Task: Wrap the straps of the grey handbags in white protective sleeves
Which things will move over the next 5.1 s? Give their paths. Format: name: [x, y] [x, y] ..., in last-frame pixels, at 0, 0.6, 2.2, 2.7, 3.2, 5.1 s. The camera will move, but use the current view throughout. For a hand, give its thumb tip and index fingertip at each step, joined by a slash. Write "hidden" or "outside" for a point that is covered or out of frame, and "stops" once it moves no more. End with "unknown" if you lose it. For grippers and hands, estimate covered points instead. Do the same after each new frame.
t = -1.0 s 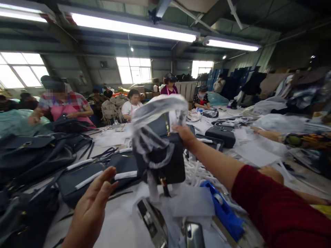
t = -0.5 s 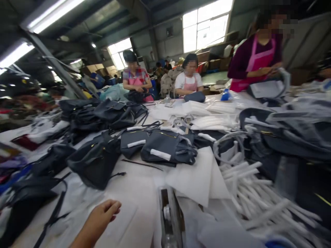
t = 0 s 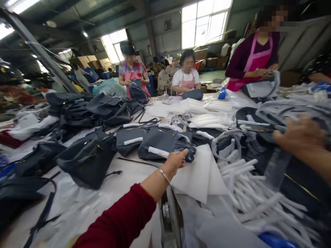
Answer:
grey handbag with gold zipper and long straps: [165, 145] [144, 139] [146, 175] [139, 182] [130, 195] [131, 204]
grey handbag with white side padding: [129, 140] hidden [128, 144] [116, 116] [150, 135] [150, 135]
left hand: [187, 151]/[186, 156] [138, 138]/[139, 138] [101, 157]/[100, 165] [87, 123]/[87, 127] [108, 185]/[112, 180] outside

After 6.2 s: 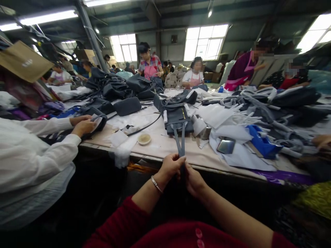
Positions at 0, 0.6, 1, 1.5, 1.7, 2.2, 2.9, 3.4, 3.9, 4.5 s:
translucent white protective sleeve: hidden hidden hidden hidden hidden hidden [125, 150] [122, 154] [117, 159] [120, 161]
left hand: [185, 158]/[185, 159] [181, 194]/[182, 187] [181, 188]/[183, 191] [177, 192]/[179, 201] [175, 190]/[176, 200] [174, 187]/[174, 196] [122, 151]/[120, 153] [116, 151]/[116, 153] [116, 153]/[115, 156] [120, 160]/[120, 162]
right hand: [185, 160]/[179, 168] [177, 179]/[173, 179] [184, 172]/[178, 171] [187, 151]/[180, 153] [191, 149]/[183, 146] [173, 166]/[168, 164] [179, 153]/[179, 153] [182, 152]/[180, 152] stops

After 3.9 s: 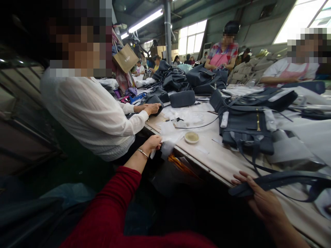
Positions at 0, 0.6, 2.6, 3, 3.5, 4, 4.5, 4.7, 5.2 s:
grey handbag with gold zipper and long straps: [247, 130] [246, 130] [241, 136] [246, 132] [252, 131] [251, 128] [249, 126] [253, 126] [256, 131]
translucent white protective sleeve: [164, 145] [165, 147] [181, 223] [212, 216] [196, 195] [211, 195] [207, 206] [211, 204] [209, 208]
left hand: [165, 139]/[164, 141] [166, 147]/[164, 148] unknown
right hand: [245, 176]/[240, 171] [245, 177]/[240, 172] [202, 207]/[200, 217] [226, 195]/[220, 200] [217, 204]/[210, 209] [217, 196]/[209, 196] [220, 198]/[213, 198] [226, 198]/[218, 198] [221, 207]/[212, 206]

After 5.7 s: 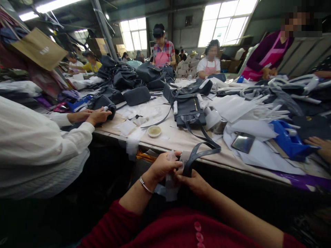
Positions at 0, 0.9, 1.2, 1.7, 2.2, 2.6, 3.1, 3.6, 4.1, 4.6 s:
translucent white protective sleeve: [173, 176] [172, 174] [171, 174] [176, 177] [180, 181] [180, 182] [177, 187] [170, 175] [177, 191] [170, 193]
left hand: [184, 164]/[182, 154] [181, 166]/[175, 168] [183, 167]/[176, 168] [185, 171]/[180, 173] [188, 176]/[181, 181] [189, 177]/[183, 184] [178, 174]/[175, 182] [168, 161]/[167, 165] [187, 177]/[189, 180] [168, 165]/[176, 174]
right hand: [179, 177]/[175, 182] [199, 147]/[195, 148] [194, 149]/[194, 154] [192, 156]/[191, 159] [189, 163]/[185, 168] [185, 173]/[179, 178] [197, 169]/[192, 173] [207, 191]/[202, 187] [179, 192]/[177, 193] [187, 163]/[184, 166]

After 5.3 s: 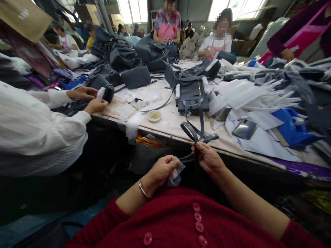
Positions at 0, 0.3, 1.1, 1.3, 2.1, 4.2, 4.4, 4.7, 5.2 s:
grey handbag with gold zipper and long straps: [192, 96] [192, 96] [190, 96] [191, 96] [190, 96] [197, 87] [196, 89] [193, 96] [193, 93]
translucent white protective sleeve: [175, 173] [174, 168] [175, 163] [177, 162] [176, 164] hidden hidden [182, 169] [181, 165]
left hand: [180, 162]/[177, 166] [177, 157]/[178, 159] [176, 157]/[175, 156] [177, 156]/[175, 156] [177, 154]/[176, 158] unknown
right hand: [196, 143]/[194, 145] [195, 143]/[193, 145] [208, 134]/[209, 136] [207, 135]/[208, 137] [207, 136]/[207, 137] [198, 135]/[193, 131] [198, 139]/[192, 133] [198, 142]/[192, 134] [203, 141]/[193, 133]

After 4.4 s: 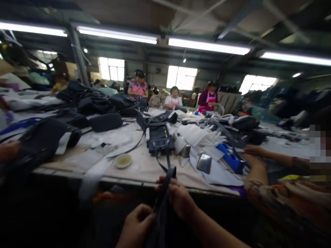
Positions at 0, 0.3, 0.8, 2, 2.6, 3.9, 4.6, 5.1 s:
grey handbag with gold zipper and long straps: [160, 138] [159, 144] [159, 140] [158, 144] [158, 142] hidden [162, 130] [161, 129]
translucent white protective sleeve: hidden [156, 232] [156, 225] [154, 237] [149, 229] hidden [156, 156] [159, 146]
left hand: [158, 214]/[152, 220] [156, 218]/[152, 221] [157, 214]/[154, 216] [154, 219]/[152, 225] [152, 205]/[150, 210] unknown
right hand: [167, 184]/[162, 179] [168, 187]/[162, 179] [172, 185]/[163, 178] [157, 208]/[146, 213] [154, 196]/[146, 195] unknown

